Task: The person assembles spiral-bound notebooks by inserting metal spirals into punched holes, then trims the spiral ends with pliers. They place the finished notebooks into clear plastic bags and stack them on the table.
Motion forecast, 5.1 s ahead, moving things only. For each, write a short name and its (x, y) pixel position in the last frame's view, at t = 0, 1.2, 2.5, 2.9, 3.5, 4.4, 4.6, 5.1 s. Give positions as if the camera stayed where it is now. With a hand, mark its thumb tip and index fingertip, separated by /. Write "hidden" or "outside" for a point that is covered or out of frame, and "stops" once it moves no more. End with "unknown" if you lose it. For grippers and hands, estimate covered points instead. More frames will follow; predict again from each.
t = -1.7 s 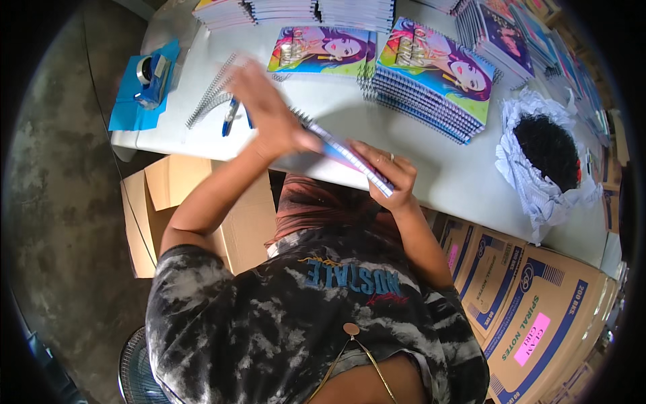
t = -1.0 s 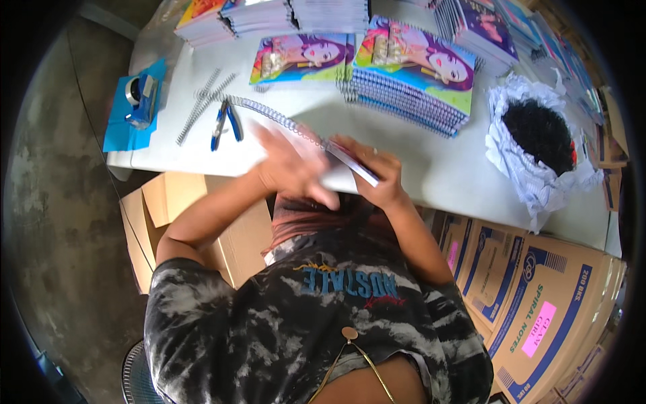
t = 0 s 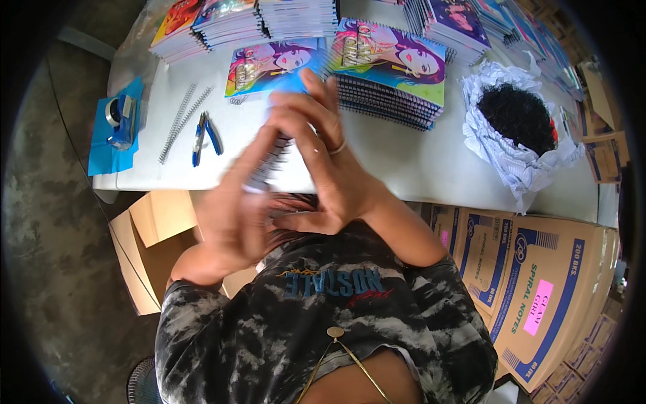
Glam Girl notebook: (288, 111) (386, 63) stops
Glam Girl notebook: (268, 66) (268, 66) (255, 72) (310, 129) (309, 124) (313, 119) (315, 119) (314, 127)
metal spiral coil: (278, 149) (392, 30) (370, 89) stops
metal spiral coil: (177, 123) (177, 123) (177, 123) (177, 123) (188, 147) (202, 137) (189, 106) (203, 110)
left hand: (277, 192)/(269, 128) outside (221, 126)/(202, 103) (268, 136)/(268, 116) (198, 111)/(192, 113) (238, 84)/(242, 94) (252, 102)/(250, 77) (249, 102)/(246, 90)
right hand: (278, 223)/(272, 113) (440, 87)/(455, 91) (350, 97)/(346, 75) (338, 134)/(338, 123) (348, 128)/(344, 111) (352, 124)/(348, 106) (355, 124)/(349, 107) (351, 131)/(346, 115)

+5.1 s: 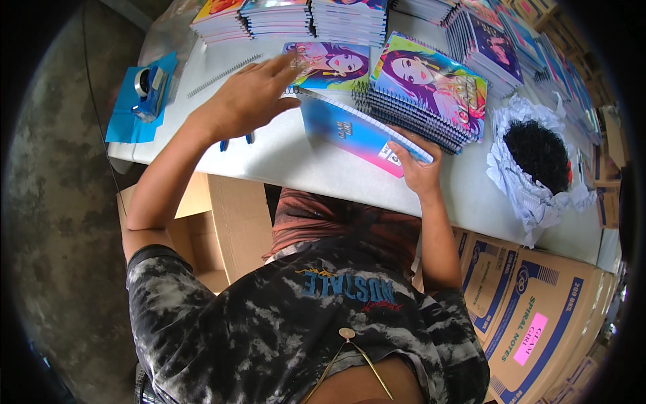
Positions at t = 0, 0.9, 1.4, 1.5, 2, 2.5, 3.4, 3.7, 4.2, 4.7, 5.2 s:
Glam Girl notebook: (358, 133) (344, 149) (335, 156) (330, 161) (329, 163) (320, 156) (310, 144) (321, 143) (323, 184) (362, 160) (407, 142)
metal spiral coil: (257, 93) (242, 100) (265, 103) (277, 120) (289, 124) (280, 114) (304, 129) (338, 130) (343, 141) (380, 122) (450, 138)
left hand: (296, 95)/(295, 83) (310, 159)/(274, 96) (314, 170)/(286, 121) (307, 160)/(259, 109) (333, 206)/(326, 164) (334, 230)/(336, 169) (343, 232)/(339, 175) (269, 182)/(248, 114) (251, 147)/(260, 126) (346, 113)/(351, 103) (374, 113)/(376, 110)
right hand: (390, 144)/(388, 127) (379, 163)/(371, 144) (368, 168)/(360, 146) (363, 171)/(354, 152) (357, 171)/(351, 150) (345, 174)/(344, 148) (332, 167)/(333, 139) (273, 230)/(259, 137) (316, 148)/(336, 131) (370, 126)/(375, 114) (419, 126)/(434, 113)

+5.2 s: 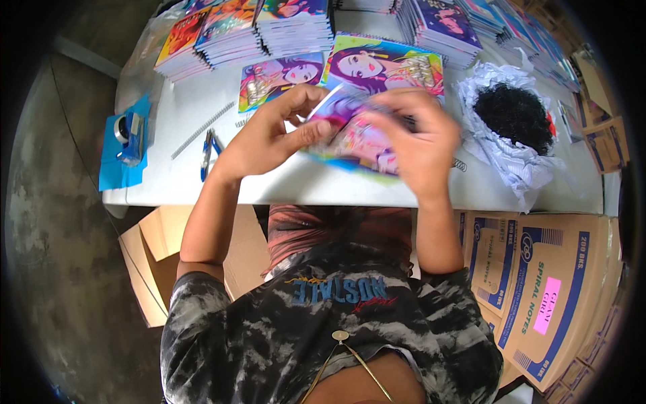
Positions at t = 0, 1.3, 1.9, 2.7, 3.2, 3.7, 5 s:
Glam Girl notebook: (358, 136) (378, 60) stops
Glam Girl notebook: (280, 79) (286, 79) (271, 141) (276, 156) (306, 140) (313, 140) (320, 140)
metal spiral coil: (404, 121) (382, 34) stops
metal spiral coil: (202, 128) (202, 128) (202, 128) (202, 128) (202, 128) (185, 120) (236, 113)
left hand: (322, 116)/(324, 113) (275, 63)/(255, 61) (267, 119)/(273, 99) (286, 202)/(292, 183) (269, 154)/(259, 133) (201, 100)/(195, 92) (252, 122)/(252, 103)
right hand: (367, 117)/(379, 101) (433, 91)/(438, 88) (299, 210)/(299, 146) (311, 206)/(311, 174) (339, 146)/(344, 135) (348, 144)/(343, 128) (353, 144)/(344, 128)

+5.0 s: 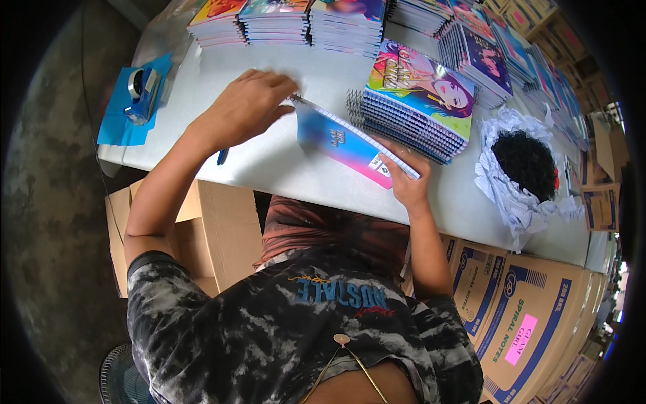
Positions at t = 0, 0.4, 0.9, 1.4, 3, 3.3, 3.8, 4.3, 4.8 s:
Glam Girl notebook: (351, 144) (344, 148) (327, 165) (316, 176) (317, 167) (308, 154) (347, 150) (302, 217) (323, 161)
metal spiral coil: (283, 96) (290, 100) (215, 105) (247, 132) (290, 129) (298, 132) (369, 184) (292, 212) (373, 234)
left hand: (288, 109)/(293, 90) (289, 112)/(311, 60) (301, 159)/(257, 97) (269, 143)/(198, 95) (334, 236)/(329, 175) (333, 250)/(348, 196) (342, 220)/(324, 152) (287, 181)/(293, 165) (264, 141)/(191, 80)
right hand: (381, 156)/(378, 139) (378, 165)/(371, 147) (365, 179)/(356, 163) (353, 186)/(342, 172) (342, 179)/(340, 158) (334, 184)/(339, 156) (318, 231)/(325, 152) (310, 186)/(323, 171) (390, 145)/(438, 109)

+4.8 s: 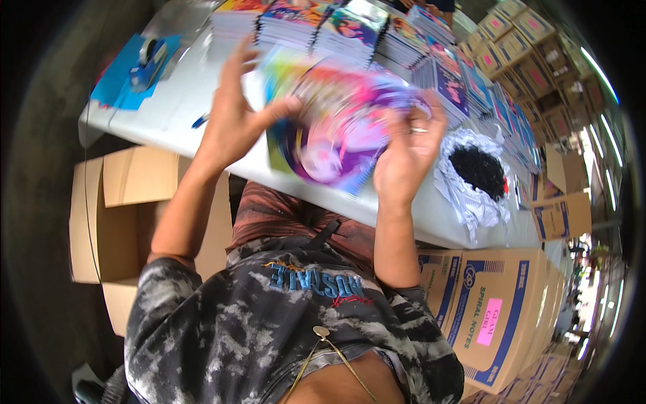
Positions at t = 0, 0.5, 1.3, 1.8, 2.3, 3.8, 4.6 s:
Glam Girl notebook: (338, 121) (401, 98) (396, 100) stops
metal spiral coil: (389, 151) (395, 115) (385, 117) stops
open cardboard box: (141, 227) (141, 227) (141, 227) (141, 227) (141, 227) (193, 278) (123, 325)
left hand: (294, 101)/(252, 39) (366, 89)/(358, 82) (262, 139)/(253, 123) (263, 141)/(254, 127) (260, 139)/(255, 130) (206, 290)/(188, 294) unknown
right hand: (389, 112)/(420, 95) (422, 136)/(432, 139) (400, 192)/(414, 176) unknown

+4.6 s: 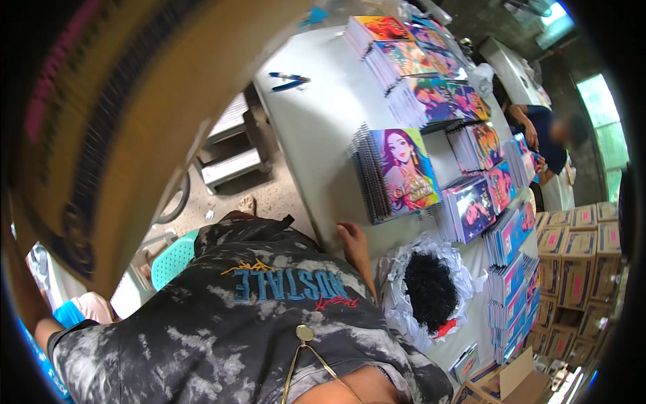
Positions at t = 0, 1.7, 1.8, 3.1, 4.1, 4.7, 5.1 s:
Glam Girl notebook: (404, 170) (404, 170) (404, 170) (404, 170) (386, 187) (386, 184) (387, 159)
metal spiral coil: (376, 172) (376, 172) (376, 172) (376, 172) (354, 178) (357, 176) (364, 155)
stack of spiral-bound notebooks: (394, 173) (394, 173) (394, 173) (401, 182) (379, 190) (374, 192) (373, 172)
open cardboard box: (131, 111) outside outside outside stops

